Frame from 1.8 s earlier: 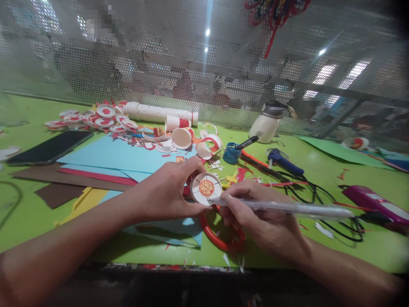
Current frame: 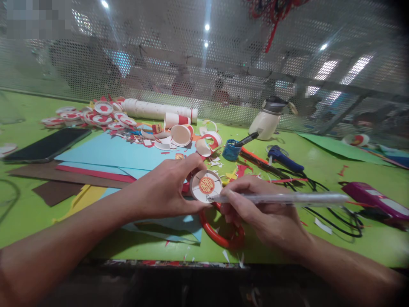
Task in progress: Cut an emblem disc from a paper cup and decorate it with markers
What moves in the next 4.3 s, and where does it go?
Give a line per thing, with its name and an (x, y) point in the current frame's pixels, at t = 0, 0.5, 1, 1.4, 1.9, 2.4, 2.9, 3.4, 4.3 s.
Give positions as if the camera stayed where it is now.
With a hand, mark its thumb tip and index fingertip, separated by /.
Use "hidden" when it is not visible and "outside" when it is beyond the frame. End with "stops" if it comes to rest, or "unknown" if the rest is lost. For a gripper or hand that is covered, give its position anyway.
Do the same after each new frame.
white pen: (278, 199) (279, 201) (271, 195) (277, 194) (274, 196) (266, 193) (268, 193) (277, 194) (274, 195)

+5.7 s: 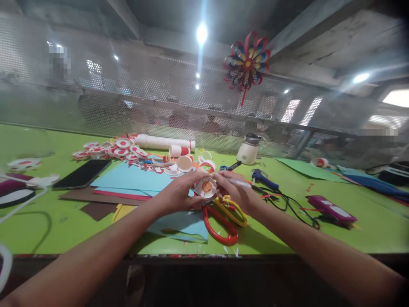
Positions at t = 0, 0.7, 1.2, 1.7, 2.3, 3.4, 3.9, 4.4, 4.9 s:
left hand: (205, 197)/(211, 178) (202, 194)/(207, 175) (202, 193)/(206, 175) (200, 196)/(202, 181) (199, 199)/(201, 183) stops
right hand: (213, 175)/(212, 183) (209, 177)/(211, 181) (223, 167)/(219, 168) (225, 168)/(222, 180) (211, 180)/(213, 187) stops

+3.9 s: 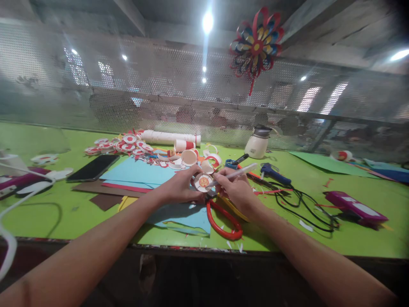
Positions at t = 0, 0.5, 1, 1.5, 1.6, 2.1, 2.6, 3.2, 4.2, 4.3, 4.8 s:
white pen: (235, 174) (235, 174) (236, 174) (235, 175) (234, 174) (236, 174) (234, 175) (235, 175) (236, 163) (233, 164) (256, 182)
right hand: (213, 174)/(216, 183) (214, 175)/(217, 183) (214, 174)/(216, 182) (214, 176)/(216, 185) (214, 178)/(216, 185) (213, 175)/(216, 183) (212, 177)/(216, 186) (213, 177)/(216, 185) (224, 157)/(224, 154) (222, 158)/(223, 153) (247, 170)/(251, 163)

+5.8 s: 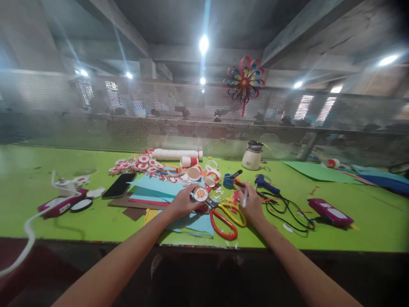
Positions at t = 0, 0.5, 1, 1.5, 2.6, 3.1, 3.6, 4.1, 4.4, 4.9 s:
white pen: (245, 197) (230, 196) (237, 186) (233, 190) (237, 181) (248, 174) hidden hidden hidden hidden
left hand: (203, 202)/(202, 188) (209, 199)/(211, 186) (204, 203)/(209, 193) (204, 204)/(207, 194) (206, 206)/(205, 195) stops
right hand: (236, 189)/(238, 183) (227, 194)/(219, 186) (222, 184)/(217, 184) (222, 187)/(217, 187) (229, 184)/(231, 189) (243, 170)/(245, 180) (247, 163)/(246, 172) (253, 161)/(251, 167) stops

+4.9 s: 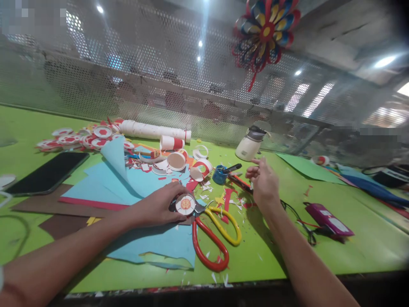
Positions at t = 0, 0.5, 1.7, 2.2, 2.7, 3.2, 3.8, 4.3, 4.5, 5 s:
black and blue marker: (231, 169) (232, 168) (226, 173) (225, 174) (229, 173) (227, 175) (211, 191) (208, 194) (206, 196) (205, 196)
left hand: (185, 217)/(189, 199) (190, 216)/(189, 198) (191, 219)/(193, 198) (190, 220)/(194, 198) (191, 223)/(193, 200) (190, 222)/(194, 199) (189, 224)/(194, 202) (192, 227)/(189, 205) stops
right hand: (263, 156)/(253, 161) (229, 165)/(228, 164) (223, 169)/(227, 180) (221, 171)/(227, 184) (226, 169)/(230, 179) (240, 163)/(231, 169) (211, 188)/(211, 192) (206, 193)/(206, 195) (204, 194)/(204, 196) (202, 195)/(202, 197)

